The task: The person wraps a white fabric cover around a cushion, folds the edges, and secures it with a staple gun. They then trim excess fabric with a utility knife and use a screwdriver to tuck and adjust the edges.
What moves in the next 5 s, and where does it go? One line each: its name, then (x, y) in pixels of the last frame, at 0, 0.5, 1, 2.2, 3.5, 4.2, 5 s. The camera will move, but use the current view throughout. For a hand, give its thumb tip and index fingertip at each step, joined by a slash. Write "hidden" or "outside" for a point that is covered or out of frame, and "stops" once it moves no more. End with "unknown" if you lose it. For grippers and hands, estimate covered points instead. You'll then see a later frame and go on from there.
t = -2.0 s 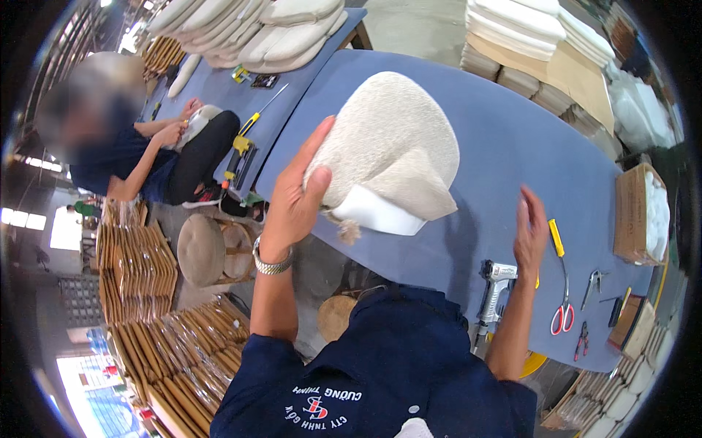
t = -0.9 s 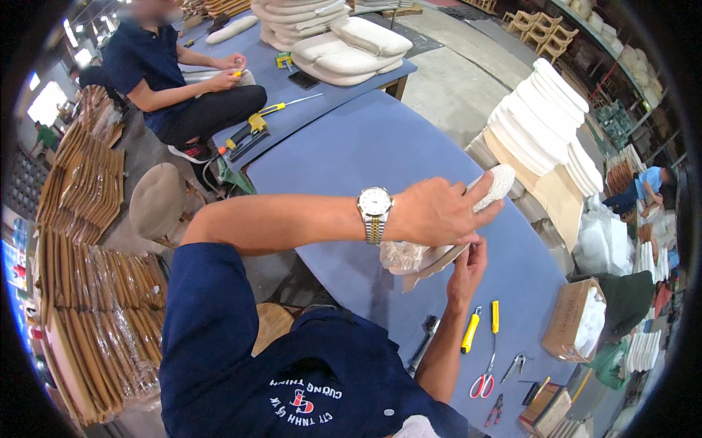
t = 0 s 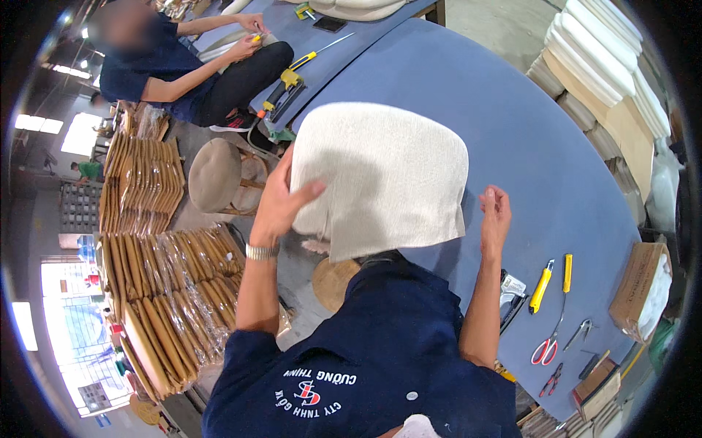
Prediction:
cushion with white fabric cover: (380, 177) (426, 218) (460, 206) (435, 197) (417, 221) (473, 200) (470, 179)
left hand: (327, 188)/(305, 141) (346, 264)/(340, 212) (410, 229)/(412, 186) (350, 201)/(344, 174) (337, 214)/(335, 221) (410, 194)/(427, 197) (401, 192)/(422, 191)
right hand: (485, 192)/(485, 187) (543, 164)/(516, 166) (532, 168)/(517, 168) (510, 193)/(496, 180) (483, 236)/(491, 232) (478, 234)/(457, 249) (430, 200)/(437, 201)

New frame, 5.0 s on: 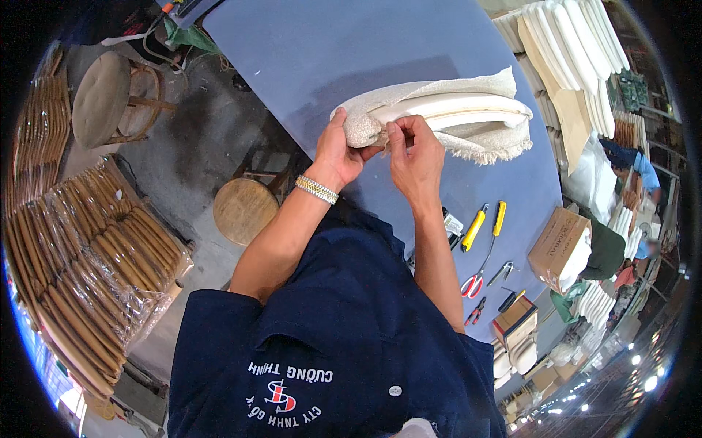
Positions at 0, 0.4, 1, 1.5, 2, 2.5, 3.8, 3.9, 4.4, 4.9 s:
cushion with white fabric cover: (437, 112) (437, 90) (439, 89) (442, 90) (441, 100) (438, 101) (435, 109) (436, 110) (431, 132) (422, 141)
silver pneumatic staple gun: (451, 231) (451, 231) (451, 231) (451, 231) (451, 231) (445, 232) (393, 156) (394, 156) (438, 224) (437, 228)
left hand: (341, 108)/(365, 110) (355, 127)/(347, 96) (350, 116)/(357, 90) (346, 118)/(355, 91) (348, 124)/(361, 97) (352, 124)/(358, 90) (351, 137)/(364, 109) (351, 137)/(363, 108) (368, 170)/(370, 124) (359, 192)/(369, 185)
right hand: (390, 126)/(396, 127) (378, 100)/(383, 105) (374, 92)/(377, 95) (365, 100)/(368, 97) (432, 176)/(437, 166) (434, 238)/(457, 232) (373, 172)/(384, 152) (373, 172)/(383, 152) (429, 230)/(442, 220) (407, 180)/(373, 200)

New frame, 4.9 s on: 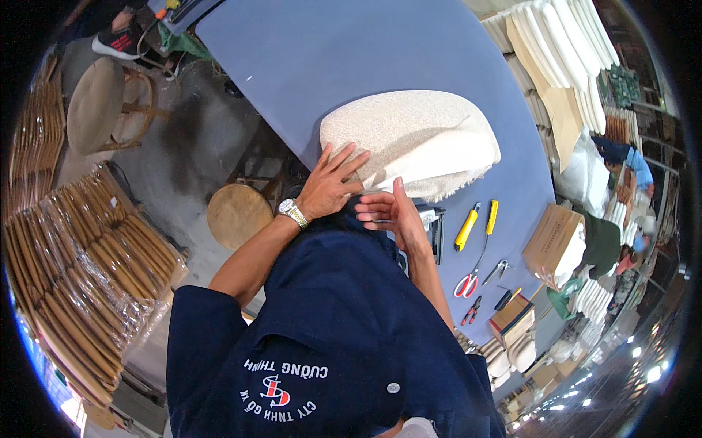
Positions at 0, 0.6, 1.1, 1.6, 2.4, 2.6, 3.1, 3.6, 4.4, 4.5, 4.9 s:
cushion with white fabric cover: (411, 142) (403, 143) (406, 145) (414, 135) (428, 114) (430, 107) (426, 96) (425, 98) (425, 122) stops
silver pneumatic staple gun: (430, 230) (430, 230) (430, 230) (430, 230) (430, 230) (430, 230) (430, 230) (430, 230) (421, 223) (428, 221) (401, 190)
left hand: (350, 194)/(359, 187) (351, 193)/(368, 186) (342, 196)/(368, 163) (364, 182)/(366, 142) (362, 147)/(361, 119) (359, 140)/(358, 113) (348, 125)/(344, 99) (352, 124)/(342, 102) (365, 150)/(357, 112) (365, 151)/(357, 113) (361, 154)/(360, 115)
right hand: (397, 181)/(365, 202) (389, 183)/(365, 204) (372, 191)/(361, 203) (384, 164)/(378, 193) (379, 134)/(370, 150) (377, 127)/(365, 140) (355, 120)/(353, 130) (354, 127)/(344, 131) (409, 238)/(433, 219) (411, 232)/(428, 216) (380, 213)/(390, 193)

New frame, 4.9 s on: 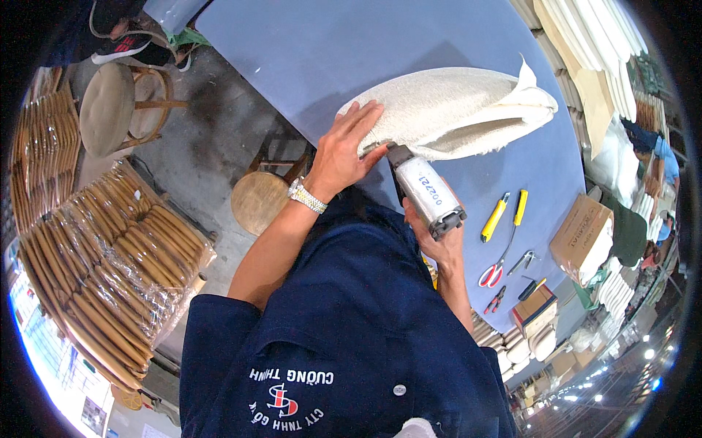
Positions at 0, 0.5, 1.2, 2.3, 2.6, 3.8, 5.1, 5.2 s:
cushion with white fabric cover: (448, 112) (448, 111) (448, 111) (444, 122) (441, 125) (420, 161) (430, 170) (430, 170)
silver pneumatic staple gun: (424, 192) (411, 193) (395, 192) (451, 222) stops
left hand: (383, 146)/(381, 106) (363, 157)/(382, 108) (361, 160)/(379, 106) (354, 174)/(382, 143) (350, 178)/(382, 148) (292, 191)/(321, 146) (409, 179)/(456, 175) (410, 179)/(456, 176)
right hand: (403, 210)/(414, 188) (395, 207)/(401, 187) (381, 204)/(392, 179) (499, 160)/(515, 164) (500, 123)/(519, 141) (494, 167)/(484, 175) (437, 192)/(436, 198) (441, 194)/(438, 199)

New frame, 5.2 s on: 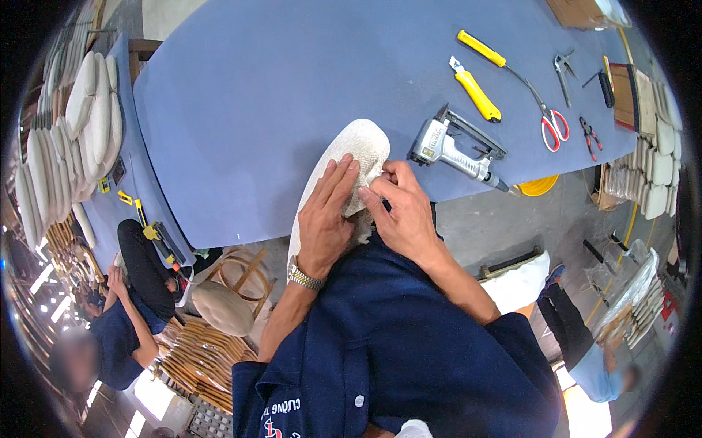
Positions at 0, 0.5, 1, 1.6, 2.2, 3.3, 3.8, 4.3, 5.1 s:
silver pneumatic staple gun: (455, 148) (455, 148) (455, 148) (452, 147) (456, 190) (422, 203) (414, 201) (417, 215) (412, 222)
left hand: (344, 203)/(357, 163) (346, 208)/(365, 172) (374, 178)/(357, 130) (382, 179)/(355, 137) (386, 178)/(359, 137) (373, 183)/(358, 133) (366, 193)/(345, 146) (366, 199)/(343, 151) (362, 198)/(346, 152)
right hand: (360, 195)/(371, 193) (368, 189)/(372, 193) (377, 181)/(375, 190) (434, 169)/(438, 147) (437, 202)/(441, 162) (406, 211)/(403, 168) (402, 216)/(403, 172) (405, 225)/(403, 182) (402, 229)/(396, 187)

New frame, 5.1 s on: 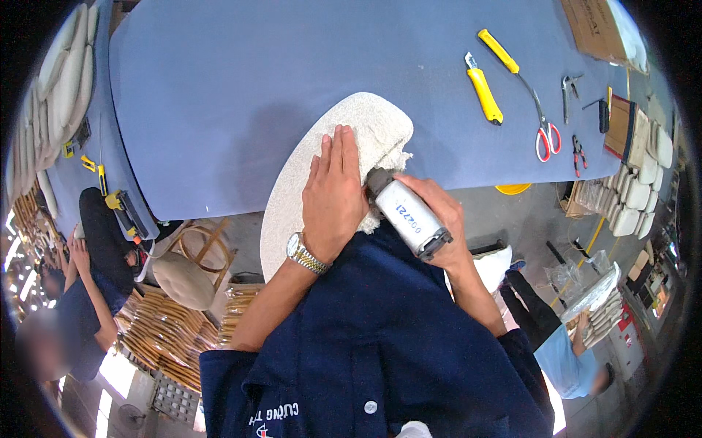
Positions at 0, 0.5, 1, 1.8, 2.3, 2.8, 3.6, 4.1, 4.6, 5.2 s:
cushion with white fabric cover: (329, 177) (324, 175) (330, 178) (372, 170) (366, 156) (368, 155) (360, 165) (360, 165) (360, 165) (371, 158)
silver pneumatic staple gun: (408, 212) (399, 216) (400, 218) (466, 175) (482, 172) (467, 173) (476, 156) (473, 157) (469, 157) (469, 174)
left hand: (354, 180)/(344, 128) (352, 175)/(338, 124) (349, 172)/(343, 125) (419, 176)/(409, 98) (400, 154)/(427, 95) (401, 156)/(435, 103) (356, 421)/(493, 245) outside/(533, 396) (376, 74)/(366, 43) (417, 161)/(404, 101)
right hand: (398, 219)/(398, 175) (390, 226)/(392, 179) (385, 226)/(388, 175) (450, 186)/(461, 144) (460, 178)/(479, 138) (449, 183)/(464, 140) (457, 171)/(466, 132) (456, 163)/(466, 130) (453, 171)/(462, 132) (451, 181)/(464, 143)

